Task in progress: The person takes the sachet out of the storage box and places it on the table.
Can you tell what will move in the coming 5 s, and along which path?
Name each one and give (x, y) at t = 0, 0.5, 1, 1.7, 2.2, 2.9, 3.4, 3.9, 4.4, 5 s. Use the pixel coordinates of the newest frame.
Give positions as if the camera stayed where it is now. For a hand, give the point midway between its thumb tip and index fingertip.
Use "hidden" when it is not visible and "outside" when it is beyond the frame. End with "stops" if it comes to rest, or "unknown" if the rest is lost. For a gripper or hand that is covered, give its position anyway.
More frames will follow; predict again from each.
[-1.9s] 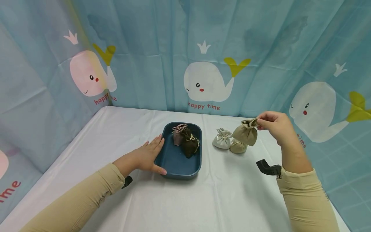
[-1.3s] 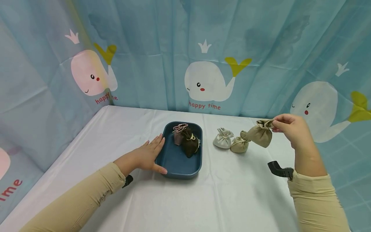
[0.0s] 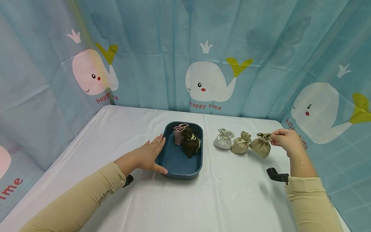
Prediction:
right hand: (270, 136) (265, 140) (263, 142) (262, 139) (259, 133) (235, 121) (216, 119) (198, 123) (188, 126) (184, 131)

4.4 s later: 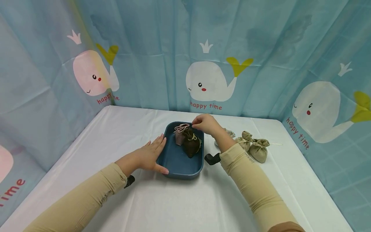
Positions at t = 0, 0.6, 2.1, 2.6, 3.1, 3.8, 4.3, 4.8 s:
dark brown drawstring sachet: (191, 144) (191, 144) (190, 144) (191, 142) (194, 139) (210, 138) (218, 144) (221, 151)
right hand: (188, 126) (185, 131) (188, 132) (189, 130) (194, 126) (213, 124) (220, 131) (222, 138)

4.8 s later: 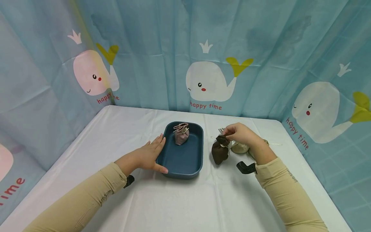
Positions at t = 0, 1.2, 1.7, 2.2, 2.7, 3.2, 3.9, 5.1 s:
right hand: (222, 138) (225, 134) (220, 129) (203, 124) (191, 122) (184, 121) (180, 123) (181, 126)

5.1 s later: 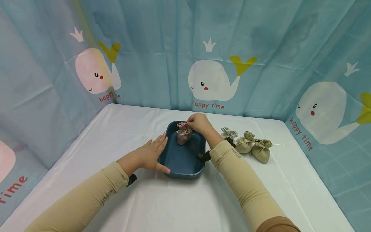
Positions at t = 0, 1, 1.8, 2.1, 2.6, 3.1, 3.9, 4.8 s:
pink drawstring sachet: (184, 134) (187, 134) (199, 132) (209, 134) (226, 139) (245, 143) (249, 150) (244, 156)
right hand: (183, 125) (187, 122) (201, 119) (212, 122) (231, 127) (253, 131) (257, 140) (248, 149)

